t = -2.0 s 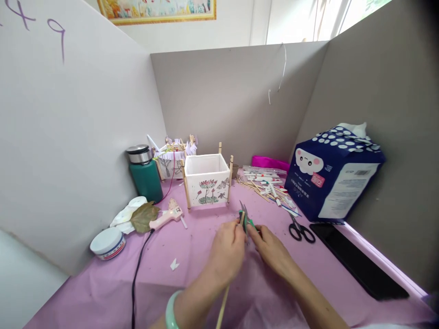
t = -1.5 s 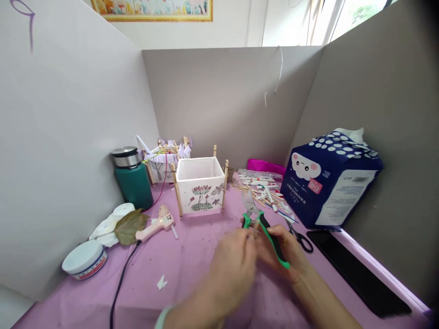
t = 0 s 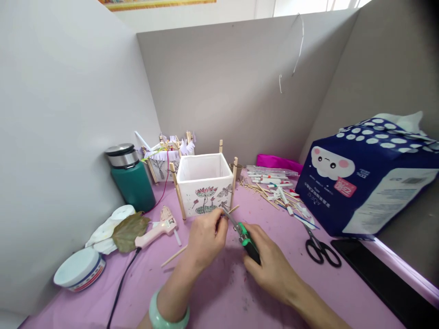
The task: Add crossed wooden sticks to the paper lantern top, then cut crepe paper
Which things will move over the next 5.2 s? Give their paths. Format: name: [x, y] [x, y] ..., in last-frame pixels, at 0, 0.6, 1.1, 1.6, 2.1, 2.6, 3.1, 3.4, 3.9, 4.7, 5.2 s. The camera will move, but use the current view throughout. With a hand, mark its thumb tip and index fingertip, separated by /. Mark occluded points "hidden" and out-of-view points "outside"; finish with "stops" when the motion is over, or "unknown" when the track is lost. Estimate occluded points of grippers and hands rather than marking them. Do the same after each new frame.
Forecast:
left hand: [223, 217]/[224, 229] [223, 217]/[226, 226] [223, 217]/[229, 220] [225, 217]/[225, 234] [221, 215]/[225, 219] [222, 217]/[225, 229] [225, 218]/[225, 236] [222, 217]/[225, 225] [222, 217]/[226, 226] stops

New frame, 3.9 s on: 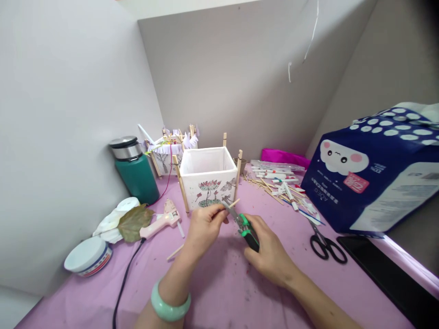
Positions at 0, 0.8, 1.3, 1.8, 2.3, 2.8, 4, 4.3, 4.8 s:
left hand: [226, 210]/[229, 220] [228, 210]/[228, 225] [227, 211]/[230, 222] [227, 211]/[230, 222] [226, 212]/[226, 227] stops

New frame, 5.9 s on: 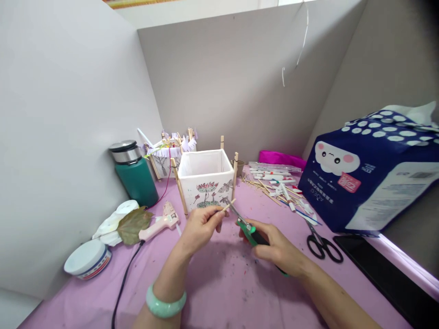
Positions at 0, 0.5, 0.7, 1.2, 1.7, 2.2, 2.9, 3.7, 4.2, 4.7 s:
green-handled pruning shears: [250, 233] [271, 218] [272, 215] [253, 225] [246, 232] [245, 232] [256, 228] [266, 229] stops
thin wooden stick: [205, 226] [204, 222] [204, 221] [202, 222] [200, 227] [201, 228] [202, 228] [237, 229] [172, 182] [178, 210]
lotus-painted paper lantern: [206, 180] [206, 180] [206, 180] [206, 180] [206, 180] [206, 180] [206, 180] [206, 180] [207, 183] [220, 189]
left hand: [225, 211]/[229, 217] [225, 211]/[229, 218] [226, 211]/[230, 215] [223, 209]/[226, 210] [226, 213]/[228, 212] [226, 212]/[228, 214] [226, 210]/[229, 212] [238, 223]/[249, 223] [181, 178]/[178, 174] [188, 185]/[190, 183]
right hand: [257, 253]/[239, 234] [277, 225]/[254, 217] [279, 211]/[261, 208] [249, 239]/[244, 213] [248, 246]/[240, 218] [248, 246]/[241, 218] [253, 238]/[249, 219] [230, 254]/[225, 242] [234, 198]/[233, 194] [245, 208]/[245, 214]

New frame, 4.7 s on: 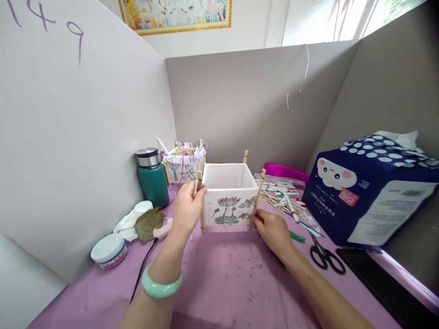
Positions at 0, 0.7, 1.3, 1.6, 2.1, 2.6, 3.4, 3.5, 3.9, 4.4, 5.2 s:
thin wooden stick: [193, 210] [176, 224] [230, 203] [230, 141] [224, 169] [228, 176] [229, 174] [238, 163] [242, 165] [242, 172] [238, 180]
left hand: [203, 188]/[205, 187] [186, 183]/[193, 183] [228, 210]/[232, 214] [235, 147]/[237, 151] [230, 171]/[229, 170] [233, 179]/[234, 179] [236, 177]/[236, 179] [237, 170]/[240, 172] [231, 167]/[238, 168] [232, 173]/[239, 175] [230, 179]/[237, 182]
right hand: [251, 215]/[251, 221] [249, 228]/[249, 228] [217, 234]/[221, 254] [292, 173]/[280, 180] [267, 156]/[263, 164] [256, 166]/[255, 169] [255, 169]/[253, 172] [256, 168]/[255, 171] [262, 163]/[262, 168] [264, 163]/[262, 169] [254, 177]/[252, 185]

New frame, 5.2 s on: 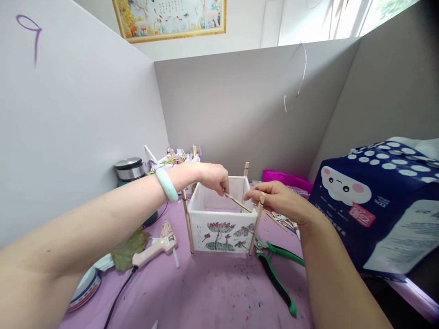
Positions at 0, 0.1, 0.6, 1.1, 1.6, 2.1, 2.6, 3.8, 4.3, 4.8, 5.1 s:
thin wooden stick: [230, 196] [230, 197] [230, 196] [230, 196] [230, 196] [230, 195] [227, 194] hidden hidden [210, 199] [220, 124]
left hand: [221, 194]/[230, 197] [221, 194]/[230, 197] [222, 194]/[229, 196] [222, 194]/[229, 197] [222, 194]/[229, 196] [224, 193]/[231, 191] [199, 159]/[200, 163] [193, 316]/outside [192, 315]/[202, 328] [189, 314]/[201, 325] [180, 298]/[191, 302]
right hand: [249, 195]/[247, 204] [249, 195]/[246, 204] [248, 195]/[246, 204] [249, 195]/[246, 204] [248, 195]/[246, 204] [248, 195]/[246, 203] [248, 190]/[251, 200] [228, 214]/[224, 212] unknown

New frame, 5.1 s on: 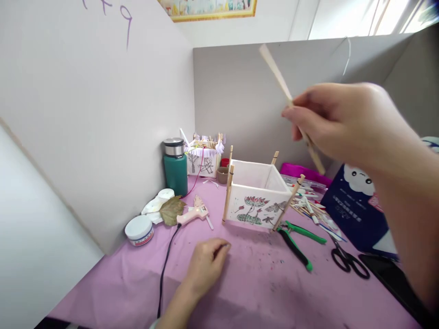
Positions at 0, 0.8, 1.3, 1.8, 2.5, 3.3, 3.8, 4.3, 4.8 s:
thin wooden stick: [293, 108] [276, 227] [301, 221] [301, 218] [302, 218] [302, 217] [303, 217] [305, 218] [321, 224]
pink hot glue gun: [195, 212] [193, 210] [218, 249] [227, 246] stops
left hand: [225, 244]/[232, 249] [190, 225]/[191, 217] [237, 269]/[234, 263] [251, 260]/[246, 269] stops
right hand: [285, 111]/[285, 126] [261, 238]/[258, 237] [291, 222]/[286, 223] [294, 216]/[289, 221] [296, 215]/[290, 220] [295, 215]/[291, 221] [296, 215]/[290, 220] [302, 216]/[295, 220] [302, 223]/[294, 223]

